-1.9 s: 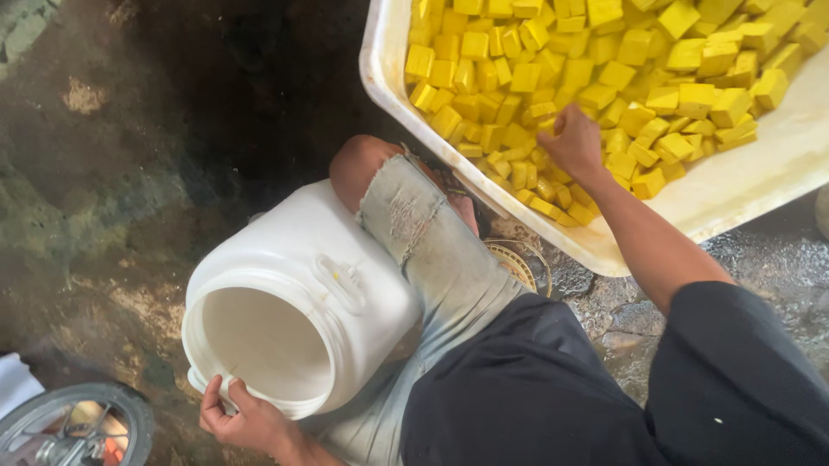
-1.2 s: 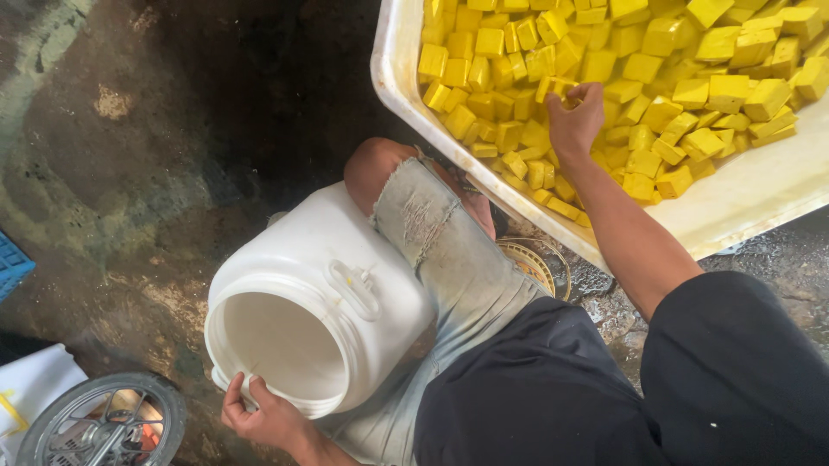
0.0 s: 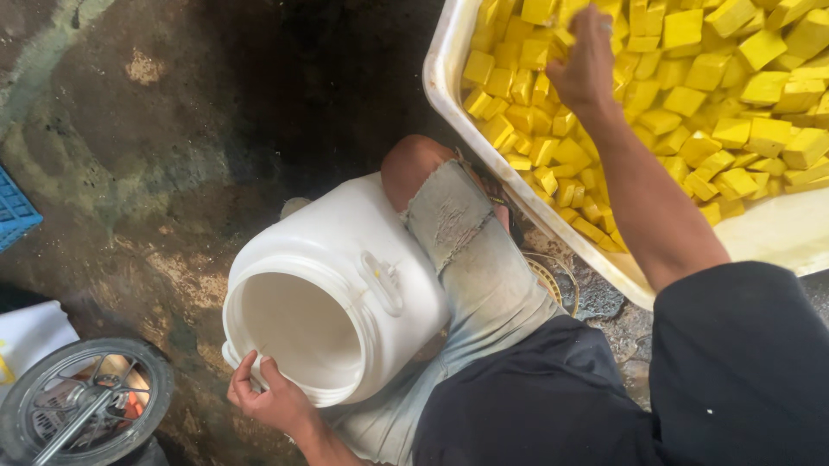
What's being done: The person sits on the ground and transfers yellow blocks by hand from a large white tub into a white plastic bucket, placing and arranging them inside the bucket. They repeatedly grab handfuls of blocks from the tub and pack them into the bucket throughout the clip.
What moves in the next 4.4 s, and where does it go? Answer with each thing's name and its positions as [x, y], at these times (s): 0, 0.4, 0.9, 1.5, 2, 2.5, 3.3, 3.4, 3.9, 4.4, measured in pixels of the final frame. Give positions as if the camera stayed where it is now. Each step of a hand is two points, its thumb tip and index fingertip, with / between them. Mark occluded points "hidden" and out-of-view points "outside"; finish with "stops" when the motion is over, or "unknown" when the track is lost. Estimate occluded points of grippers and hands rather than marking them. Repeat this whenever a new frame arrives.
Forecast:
white plastic bucket: [334, 293] [333, 292] [338, 292] [338, 290] [336, 301] [289, 328] [201, 359] [192, 357] [192, 329] [204, 323]
handful of yellow blocks: [567, 28] [533, 40] [532, 45] [488, 59] [495, 48] hidden hidden hidden hidden hidden
left hand: [266, 361]/[257, 354] [263, 361]/[256, 354] [267, 361]/[261, 354] [271, 360]/[262, 353] [272, 365]/[262, 360] [253, 375]/[243, 369] [206, 398]/[204, 386] stops
right hand: [554, 57]/[574, 26] [529, 83]/[527, 41] [537, 80]/[528, 35] [471, 90]/[484, 31] [472, 71]/[499, 3] [423, 69]/[430, 45] [300, 300]/[278, 280] [297, 282]/[277, 265] [294, 252]/[282, 238] [287, 253]/[277, 241]

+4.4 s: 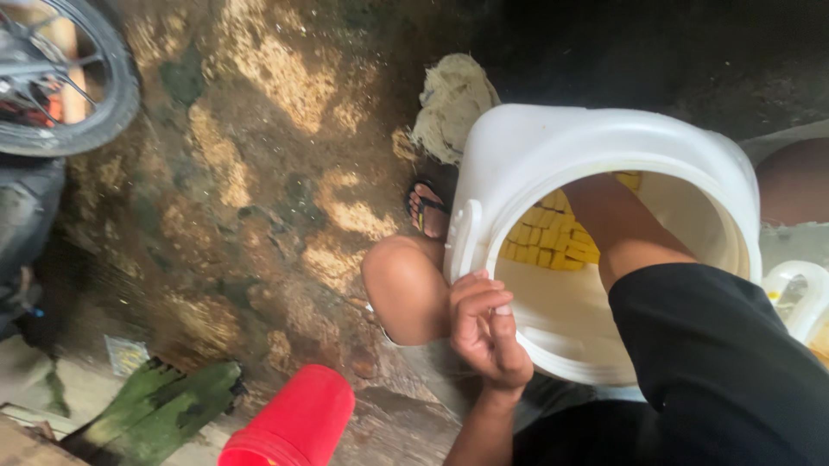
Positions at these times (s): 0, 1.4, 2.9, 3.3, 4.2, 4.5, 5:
white plastic bucket: [604, 243] [608, 240] [568, 262] [608, 281] [641, 296] [647, 296] [640, 291]
left hand: [504, 309]/[507, 295] [498, 309]/[499, 295] [453, 305]/[452, 286] [544, 323]/[535, 301] [631, 339]/[626, 302] [635, 341]/[630, 304] [630, 331]/[627, 295]
right hand: [533, 169]/[512, 140] [525, 170]/[516, 155] outside outside outside outside outside

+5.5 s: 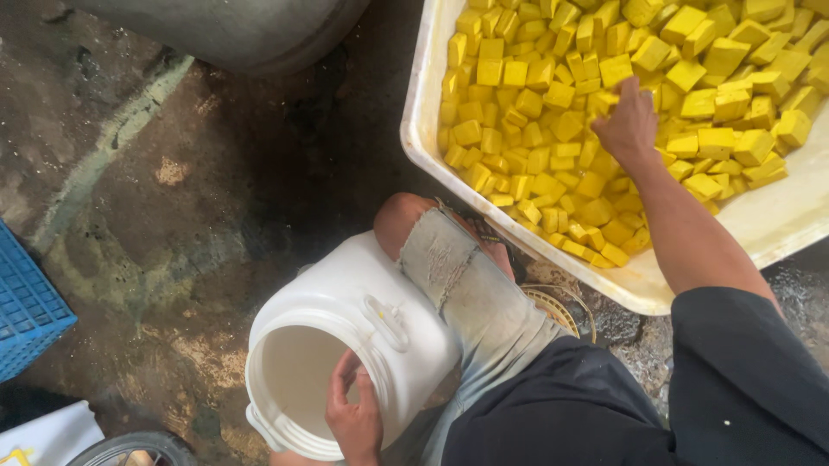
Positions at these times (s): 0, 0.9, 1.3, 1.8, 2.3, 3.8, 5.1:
white plastic bucket: [350, 344] [347, 345] [338, 371] [298, 395] [277, 376] [298, 365] [300, 364]
handful of yellow blocks: [606, 101] [575, 69] [343, 159] [319, 335] hidden hidden hidden
left hand: [362, 369]/[350, 352] [365, 369]/[352, 353] [347, 405]/[345, 390] [301, 456]/[275, 449] [307, 432]/[286, 421] [315, 434]/[303, 423] [315, 434]/[304, 424]
right hand: [593, 116]/[620, 85] [568, 64]/[589, 51] [346, 163]/[328, 118] [341, 352]/[329, 341] [363, 284]/[357, 274] [380, 299]/[376, 291] [371, 276]/[370, 268]

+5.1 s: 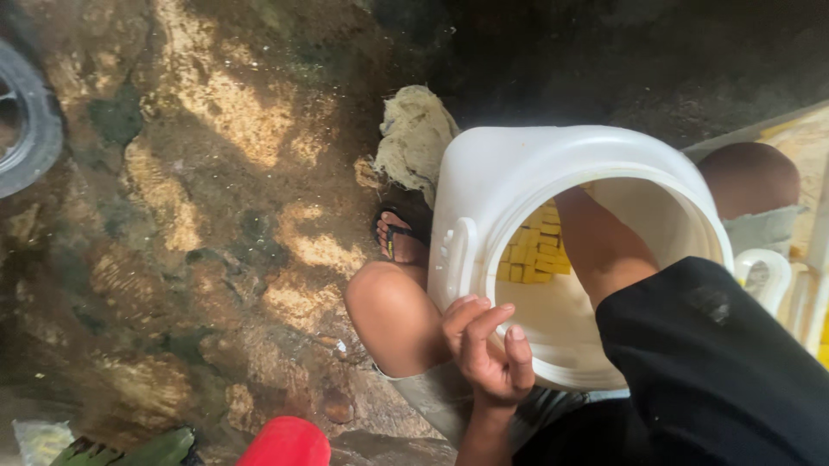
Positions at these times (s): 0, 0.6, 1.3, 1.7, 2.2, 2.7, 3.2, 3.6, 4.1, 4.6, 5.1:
white plastic bucket: [580, 251] [581, 251] [583, 251] [582, 251] [584, 250] [584, 248] [589, 248] [595, 262] [567, 266] [557, 259] [562, 259]
left hand: [514, 331]/[506, 309] [514, 332]/[507, 311] [513, 331]/[506, 311] [515, 331]/[510, 312] [514, 332]/[509, 312] [515, 333]/[511, 315] [513, 332]/[509, 314] [509, 327]/[503, 306] [466, 323]/[451, 301] [498, 309]/[487, 290] [504, 309]/[497, 292]
right hand: [525, 184]/[524, 174] [491, 210]/[490, 202] [486, 222]/[488, 215] [494, 212]/[497, 206] [498, 204]/[502, 199] [490, 190]/[497, 186] [504, 184]/[511, 181] [501, 193]/[509, 189] outside [767, 284]/[770, 270] [770, 274]/[793, 256]

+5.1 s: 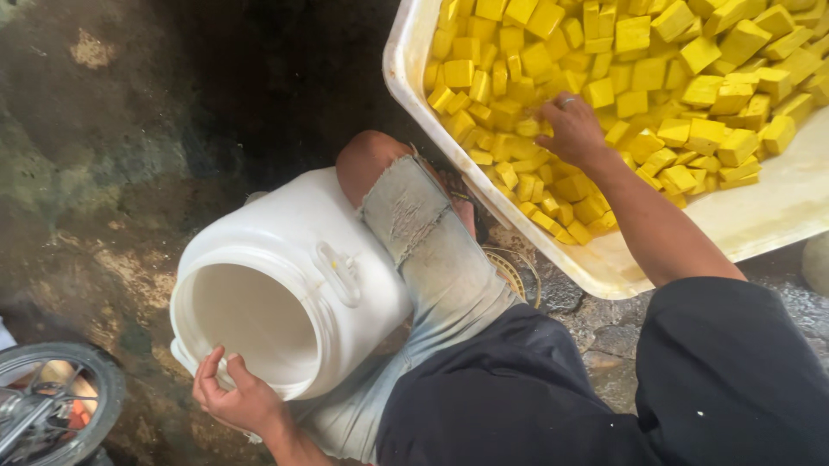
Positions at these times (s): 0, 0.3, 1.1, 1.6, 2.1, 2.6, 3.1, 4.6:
white plastic bucket: [290, 286] [288, 287] [288, 291] [271, 298] [242, 320] [222, 323] [227, 307] [263, 291]
handful of yellow blocks: [535, 126] [524, 148] [512, 146] [456, 152] [325, 167] hidden hidden hidden
left hand: [235, 359]/[223, 352] [235, 359]/[226, 352] [238, 354]/[229, 348] [245, 349]/[234, 343] [234, 372]/[222, 361] [238, 386]/[231, 378] [243, 391]/[237, 384] [249, 393]/[247, 385]
right hand: [537, 140]/[536, 114] [526, 156]/[523, 135] [509, 161]/[500, 130] [491, 123]/[486, 130] [345, 214]/[319, 159] [314, 256]/[305, 253] [329, 255]/[322, 250] [319, 258]/[316, 251]

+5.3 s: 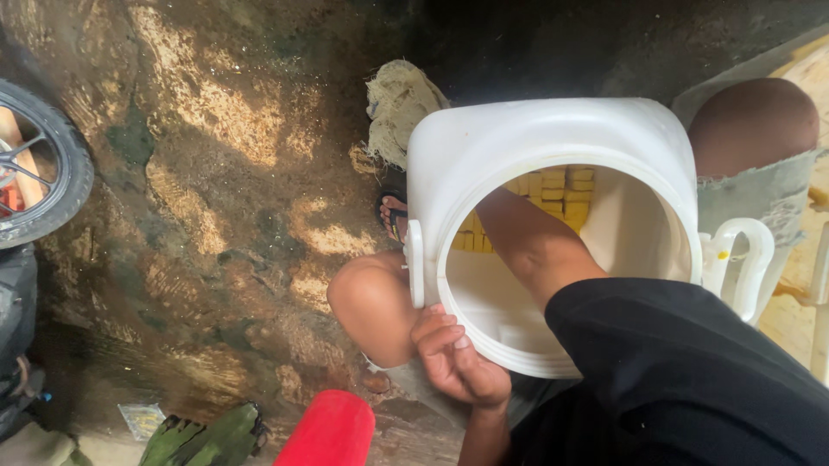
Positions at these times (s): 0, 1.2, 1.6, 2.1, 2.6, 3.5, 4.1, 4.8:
white plastic bucket: [554, 230] [554, 229] [556, 234] [520, 226] [653, 255] [706, 269] stops
left hand: [463, 340]/[460, 328] [461, 340]/[458, 328] [448, 325]/[445, 313] [415, 317]/[401, 302] [624, 329]/[611, 301] [703, 313]/[719, 277] [706, 304]/[714, 272] [704, 302]/[711, 269]
right hand: [448, 193]/[442, 180] [446, 188]/[445, 176] [441, 208]/[441, 192] outside [770, 274]/[771, 261] [770, 227]/[764, 235] [759, 224]/[749, 223] [748, 212]/[759, 214]

